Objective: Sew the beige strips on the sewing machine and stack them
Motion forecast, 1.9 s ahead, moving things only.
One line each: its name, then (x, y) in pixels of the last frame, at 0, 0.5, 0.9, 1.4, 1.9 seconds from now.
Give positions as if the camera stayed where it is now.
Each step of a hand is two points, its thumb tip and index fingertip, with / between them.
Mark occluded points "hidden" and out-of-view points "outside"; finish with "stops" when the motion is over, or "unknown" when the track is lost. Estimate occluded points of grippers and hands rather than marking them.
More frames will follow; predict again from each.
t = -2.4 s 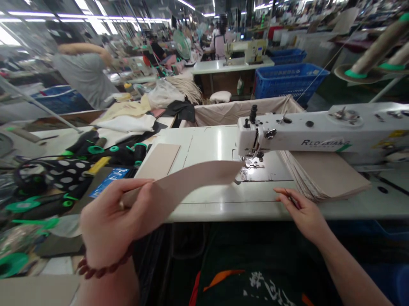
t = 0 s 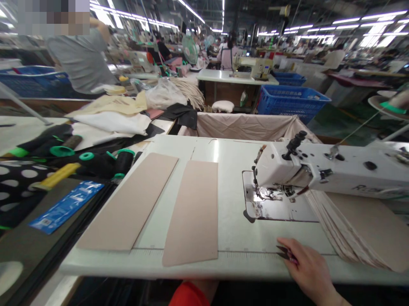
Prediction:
thread snips: (286, 253) (286, 251) outside outside (379, 295)
dark metal bobbin case: hidden hidden outside outside (333, 291)
right hand: (292, 255)/(280, 241) (290, 253)/(281, 239) outside outside outside/(353, 292)

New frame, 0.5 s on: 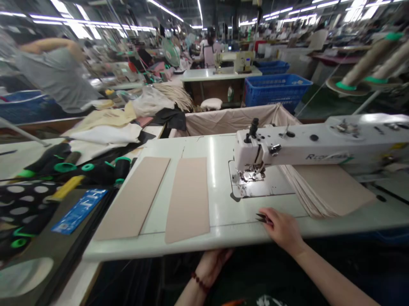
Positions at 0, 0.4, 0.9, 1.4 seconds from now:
thread snips: (265, 219) (282, 256) (310, 247) (321, 232)
dark metal bobbin case: hidden (261, 258) (291, 257) (289, 236)
right hand: (269, 220)/(260, 211) (270, 262)/(263, 254) (300, 260)/(292, 249) (311, 242)/(305, 234)

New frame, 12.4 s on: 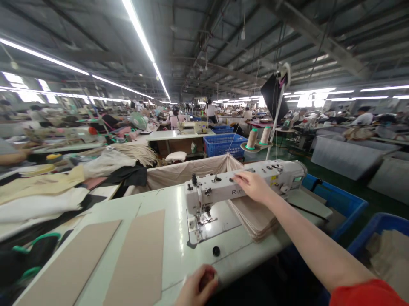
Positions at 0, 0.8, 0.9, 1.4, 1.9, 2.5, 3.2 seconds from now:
thread snips: hidden (230, 239) (230, 239) (228, 240) (231, 242) (223, 246) (217, 284)
dark metal bobbin case: (216, 251) hidden hidden hidden (220, 257) (220, 281) (175, 301)
silver bobbin with thread: hidden (219, 248) (219, 248) (217, 250) (216, 258) (216, 281) hidden
right hand: (236, 181)/(233, 182) (225, 244)/(228, 246) (224, 245)/(228, 246) (223, 245)/(226, 247) (224, 248)/(227, 251) (216, 254)/(220, 257) (214, 292)/(221, 298)

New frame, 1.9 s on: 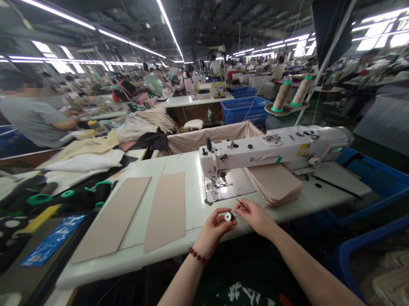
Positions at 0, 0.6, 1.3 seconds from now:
thread snips: (243, 207) (235, 209) (228, 238)
dark metal bobbin case: (232, 218) (230, 238) (190, 245)
silver bobbin with thread: (228, 217) (226, 235) hidden
left hand: (232, 223)/(230, 212) (225, 232)/(223, 229) (192, 243)/(197, 232)
right hand: (236, 210)/(239, 213) (228, 215)/(231, 217) (225, 243)/(230, 248)

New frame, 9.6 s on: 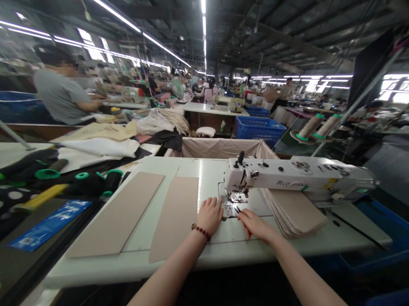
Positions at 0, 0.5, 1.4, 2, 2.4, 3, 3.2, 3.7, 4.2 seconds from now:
beige fabric strip: (176, 214) (176, 214) (176, 214) (176, 214) (176, 214) (183, 225) (183, 235) (181, 242) (184, 246)
thread snips: (241, 213) (234, 211) (245, 216) (248, 216) (248, 217) (247, 219) (243, 219) (220, 229) (206, 221)
left hand: (223, 209)/(224, 200) (219, 207)/(219, 197) (225, 197)/(226, 197) (213, 192)/(215, 192) (209, 192)/(212, 179) (197, 271)/(192, 232) (193, 286)/(193, 244) (162, 262)/(170, 256) (166, 270)/(172, 260)
right hand: (239, 213)/(240, 220) (230, 204)/(227, 208) (247, 215)/(244, 222) (250, 217)/(247, 223) (250, 218)/(247, 223) (249, 221)/(246, 225) (245, 221)/(244, 227) (215, 233)/(216, 227) (203, 227)/(196, 213)

